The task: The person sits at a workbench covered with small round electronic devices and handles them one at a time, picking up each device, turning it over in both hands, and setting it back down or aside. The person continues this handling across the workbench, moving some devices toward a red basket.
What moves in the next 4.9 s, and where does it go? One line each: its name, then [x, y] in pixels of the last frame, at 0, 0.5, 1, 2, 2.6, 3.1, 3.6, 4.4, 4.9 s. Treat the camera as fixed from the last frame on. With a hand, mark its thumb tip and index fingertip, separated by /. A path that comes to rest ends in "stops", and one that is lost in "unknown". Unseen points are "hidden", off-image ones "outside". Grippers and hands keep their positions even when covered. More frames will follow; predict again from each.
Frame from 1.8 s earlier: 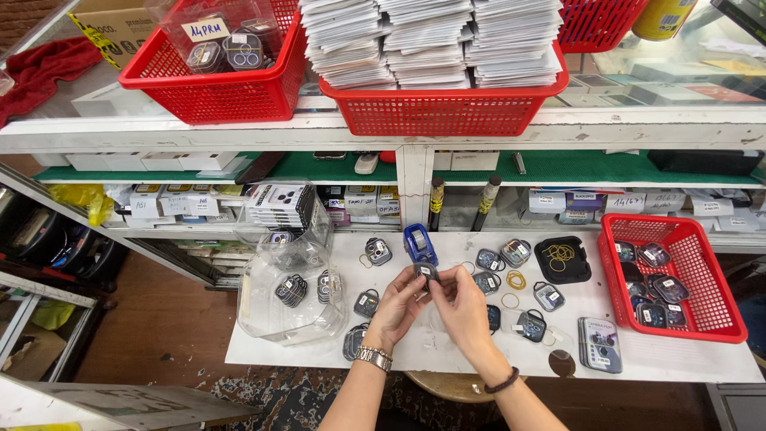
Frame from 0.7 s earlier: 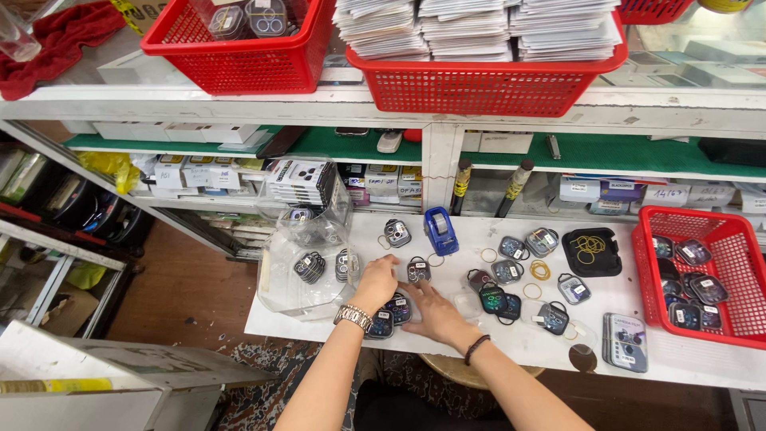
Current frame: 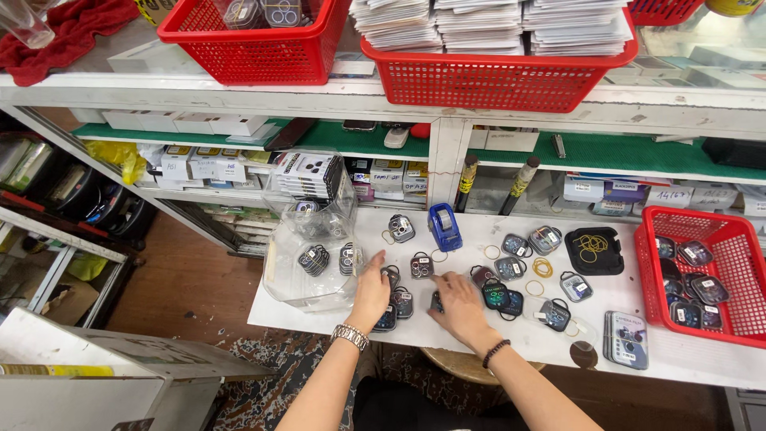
black lens protector case with pink rings: [402, 303] [405, 301] [440, 270] [451, 248] [459, 241] [465, 235] [462, 245] [474, 251] [480, 249]
left hand: [384, 270]/[383, 245] [384, 251]/[382, 227] [415, 257]/[425, 253] [437, 237]/[447, 236] [454, 239]/[450, 220] [452, 242]/[456, 221] [443, 236]/[467, 228] [463, 247]/[473, 241] [465, 246]/[477, 238]
right hand: [429, 314]/[430, 274] [407, 318]/[407, 287] [440, 288]/[450, 263] [464, 263]/[457, 244] [472, 257]/[465, 236] [474, 254]/[476, 223] [480, 249]/[482, 220] [486, 246]/[487, 242] [491, 244]/[492, 240]

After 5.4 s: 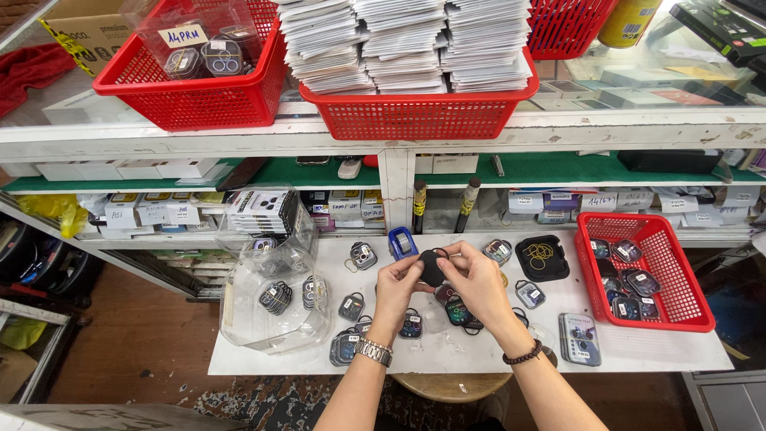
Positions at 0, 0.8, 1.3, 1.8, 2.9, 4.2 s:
black lens protector case with pink rings: [432, 267] [434, 266] [436, 262] [435, 265] [470, 261] [403, 263]
left hand: [420, 263]/[430, 258] [419, 267]/[431, 255] [421, 269]/[423, 251] [424, 266]/[419, 263] [413, 276]/[414, 284] [392, 260]/[402, 245]
right hand: [440, 261]/[441, 258] [444, 260]/[447, 257] [444, 256]/[447, 252] [441, 263]/[445, 260] [480, 234]/[457, 244] [406, 266]/[402, 253]

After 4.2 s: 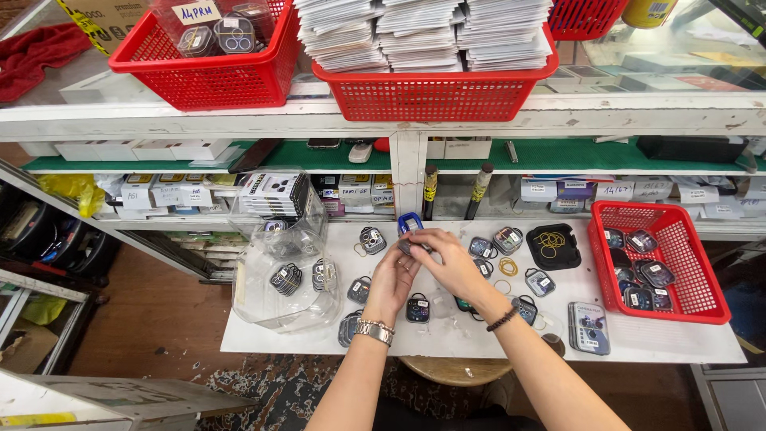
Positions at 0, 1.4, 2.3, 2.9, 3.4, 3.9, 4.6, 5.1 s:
black lens protector case with pink rings: [413, 248] [413, 239] [422, 245] [419, 250] [430, 273] [439, 279] [422, 286] [422, 286]
black lens protector case with blue rings: [418, 309] [418, 309] [418, 309] [418, 309] [418, 309] [418, 306] [394, 275] [420, 251]
clear plastic case lid with white label: hidden hidden hidden hidden [457, 281] [441, 305] stops
left hand: [401, 245]/[412, 230] [403, 234]/[421, 227] [418, 240]/[424, 235] [413, 250]/[419, 234] [419, 264]/[432, 258] [428, 305]/[417, 279] [408, 288]/[392, 263] [414, 267]/[409, 236]
right hand: [416, 251]/[412, 238] [422, 255]/[415, 228] [431, 253]/[425, 239] [440, 245]/[428, 213] [449, 261]/[444, 252] [445, 271]/[439, 263] [425, 272]/[422, 268] [430, 248]/[425, 237]

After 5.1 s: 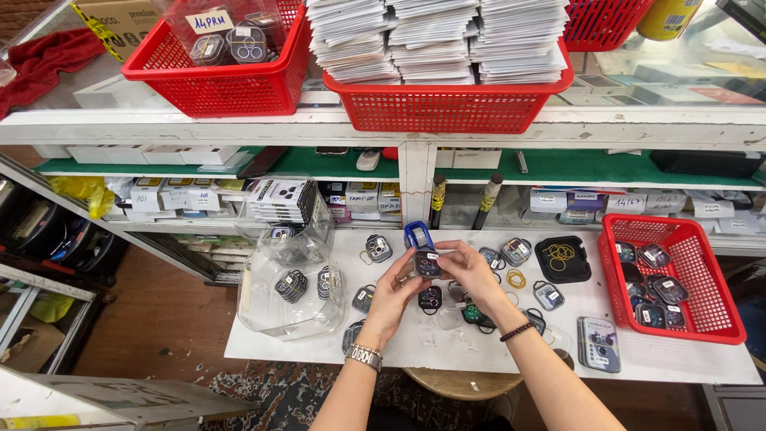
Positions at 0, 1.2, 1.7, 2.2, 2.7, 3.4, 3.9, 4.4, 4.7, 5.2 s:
black lens protector case with blue rings: [427, 263] [437, 245] [433, 259] [442, 263] [440, 260] [439, 260] [444, 261] [440, 260] [443, 258] [442, 265]
left hand: [421, 279]/[416, 248] [424, 261]/[427, 248] [422, 252]/[428, 240] [432, 256]/[436, 246] [428, 254]/[433, 247] [428, 254]/[432, 248] [430, 255]/[435, 247] [424, 254]/[432, 247] [429, 253]/[428, 247] [434, 252]/[426, 255]
right hand: [437, 260]/[432, 248] [451, 255]/[445, 235] [444, 258]/[433, 238] [450, 258]/[436, 236] [443, 254]/[432, 240] [443, 254]/[432, 239] [447, 255]/[436, 240] [448, 253]/[437, 239] [448, 252]/[442, 239] [449, 257]/[440, 246]

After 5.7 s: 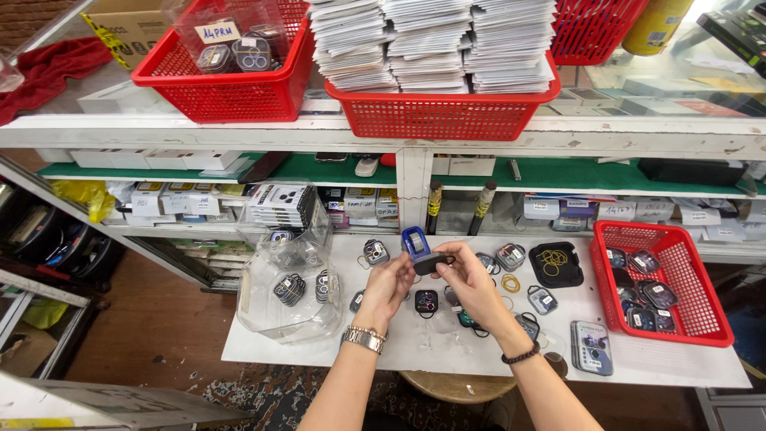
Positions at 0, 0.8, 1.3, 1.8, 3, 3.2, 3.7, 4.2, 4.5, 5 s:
black lens protector case with blue rings: [430, 263] [416, 260] [411, 265] [417, 263] [415, 320] [415, 324] [400, 319] stops
left hand: [407, 251]/[412, 257] [388, 279]/[396, 273] [395, 262]/[401, 245] [409, 269]/[407, 247] [410, 292]/[427, 303] [412, 299]/[426, 312] [398, 294]/[412, 309] stops
right hand: [439, 265]/[437, 253] [418, 268]/[430, 263] [409, 276]/[420, 264] [415, 274]/[409, 257] [422, 322]/[421, 310] [422, 319]/[424, 309] [416, 292]/[421, 282] [413, 316]/[414, 307] [420, 298]/[424, 292] [418, 296]/[421, 289]

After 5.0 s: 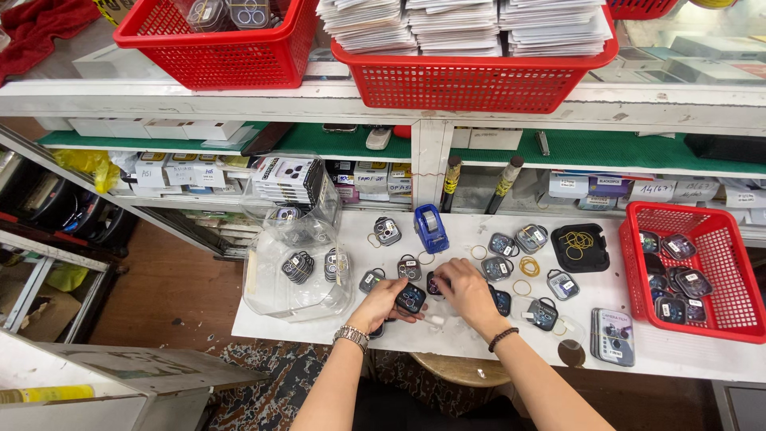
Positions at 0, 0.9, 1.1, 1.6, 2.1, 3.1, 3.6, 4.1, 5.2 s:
black lens protector case with pink rings: [436, 284] [437, 281] [437, 284] [438, 284] [437, 278] [439, 272] [439, 271] [427, 264] [435, 261]
clear plastic case lid with white label: [457, 308] [457, 308] [457, 308] [457, 308] hidden hidden [397, 292] [426, 263] [432, 263]
left hand: [409, 272]/[422, 291] [424, 280]/[431, 297] [428, 282]/[429, 297] [419, 278]/[414, 278] [417, 270]/[414, 269] [390, 252]/[389, 259] [382, 250]/[384, 244] [407, 256]/[433, 248] [424, 259]/[436, 247]
right hand: [432, 281]/[436, 273] [424, 308]/[429, 301] [437, 271]/[442, 269] [444, 297]/[440, 260] [441, 295]/[440, 265] [435, 282]/[431, 250] [400, 308]/[401, 276] [432, 287]/[432, 246] [446, 283]/[436, 250]

